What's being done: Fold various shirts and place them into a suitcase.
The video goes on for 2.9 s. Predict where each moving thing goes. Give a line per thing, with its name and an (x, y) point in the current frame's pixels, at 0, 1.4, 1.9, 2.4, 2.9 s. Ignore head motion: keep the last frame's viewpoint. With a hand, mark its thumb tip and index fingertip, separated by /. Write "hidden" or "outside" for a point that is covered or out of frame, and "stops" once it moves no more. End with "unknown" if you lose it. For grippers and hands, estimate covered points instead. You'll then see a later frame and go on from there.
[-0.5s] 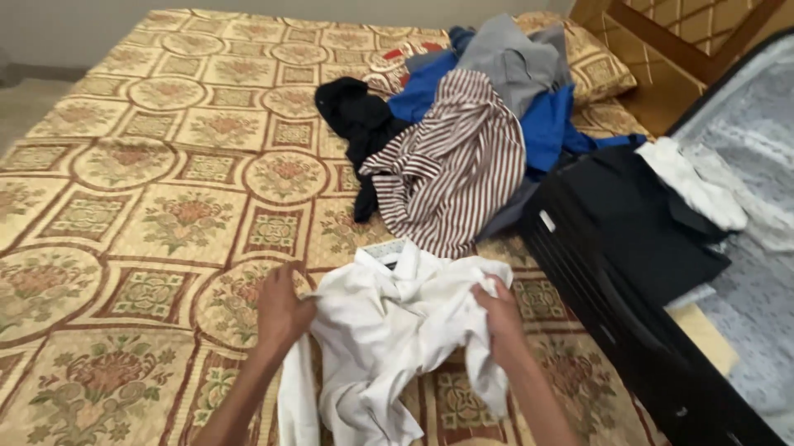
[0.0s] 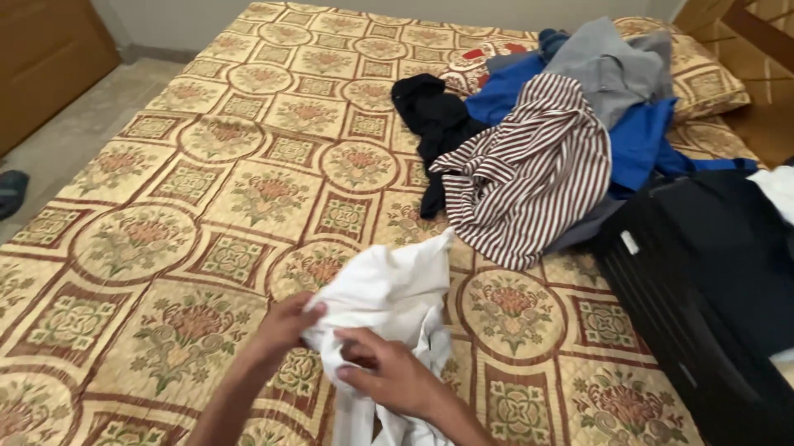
white long-sleeved shirt: (385, 316) (317, 319) (323, 327) (377, 322) (396, 326)
left hand: (324, 305)/(331, 311) (321, 323)/(307, 295) (287, 275)/(326, 282) (324, 320)/(314, 297) (360, 356)/(372, 332)
right hand: (343, 370)/(344, 328) (356, 352)/(362, 324) (369, 333)/(389, 319) (457, 280)/(470, 308) (491, 317)/(510, 305)

